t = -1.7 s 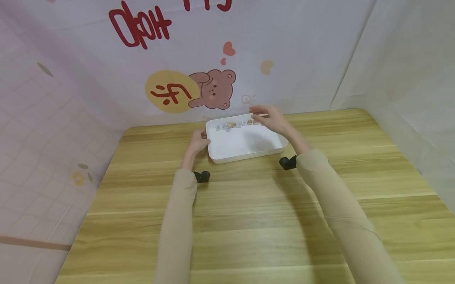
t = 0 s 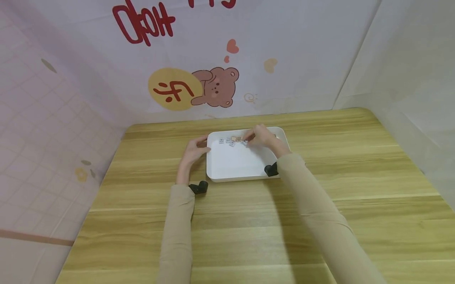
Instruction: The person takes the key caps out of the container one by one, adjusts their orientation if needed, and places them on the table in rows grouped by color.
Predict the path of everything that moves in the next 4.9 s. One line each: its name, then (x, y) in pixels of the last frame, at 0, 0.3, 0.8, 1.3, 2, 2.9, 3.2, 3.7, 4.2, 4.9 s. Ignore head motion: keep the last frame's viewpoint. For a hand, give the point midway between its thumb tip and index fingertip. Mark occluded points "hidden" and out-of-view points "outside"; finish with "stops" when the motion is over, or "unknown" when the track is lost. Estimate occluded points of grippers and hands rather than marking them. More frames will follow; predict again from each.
white keycap: (245, 142) (244, 141) (247, 133) (265, 124) (293, 129) (297, 139) stops
right hand: (246, 143) (245, 141) (247, 133) (266, 123) (294, 128) (299, 138) (298, 133) (272, 118) (251, 134) (253, 143)

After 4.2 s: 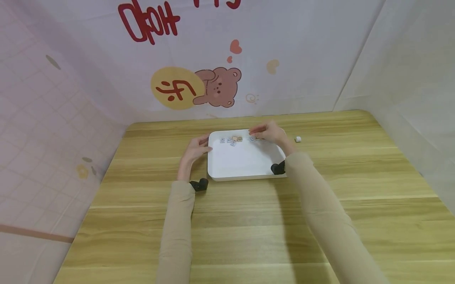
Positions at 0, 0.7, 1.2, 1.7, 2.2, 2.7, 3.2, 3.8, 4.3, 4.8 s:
white keycap: (252, 139) (253, 141) (254, 141) (259, 132) (280, 127) (298, 127) (306, 135) stops
right hand: (252, 134) (255, 143) (255, 141) (260, 132) (279, 127) (299, 127) (307, 135) stops

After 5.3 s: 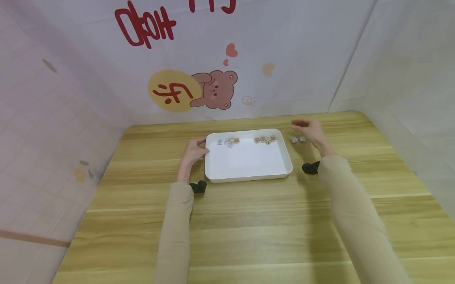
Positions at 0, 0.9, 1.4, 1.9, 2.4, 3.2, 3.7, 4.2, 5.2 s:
white keycap: (230, 145) (230, 145) (230, 146) (233, 147) (233, 148) (237, 140) (258, 127) (284, 123) (311, 138)
right hand: (294, 124) (236, 136) (231, 144) (233, 148) (234, 149) (237, 140) (258, 127) (285, 123) (312, 137)

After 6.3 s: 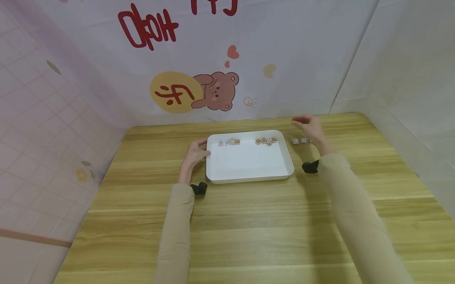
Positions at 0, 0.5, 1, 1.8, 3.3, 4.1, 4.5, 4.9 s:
white keycap: (227, 143) (227, 143) (227, 143) (231, 145) (254, 127) (298, 124) (316, 132) (319, 139)
right hand: (294, 120) (249, 122) (231, 134) (233, 146) (254, 127) (299, 123) (317, 132) (321, 138)

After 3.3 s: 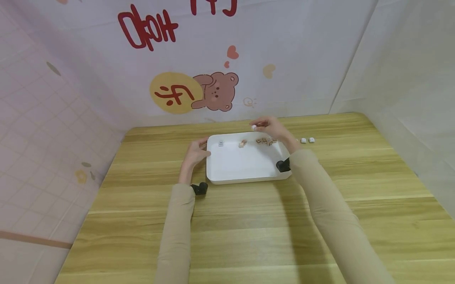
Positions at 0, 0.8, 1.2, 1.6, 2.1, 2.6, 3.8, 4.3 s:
white keycap: (254, 127) (298, 123) (315, 132) (319, 139) stops
right hand: (253, 127) (299, 122) (317, 132) (321, 138) (322, 138) (310, 126) (225, 135) (222, 142)

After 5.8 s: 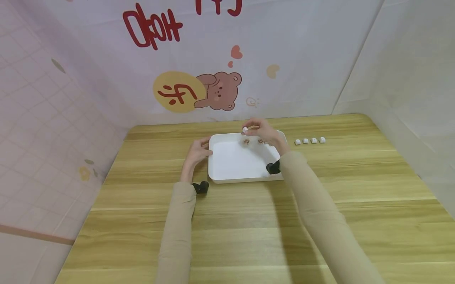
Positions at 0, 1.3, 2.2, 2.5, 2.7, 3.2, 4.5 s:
white keycap: (245, 129) (314, 127) (332, 140) stops
right hand: (244, 130) (315, 127) (332, 140) (333, 141) (333, 141) (322, 124) (272, 141)

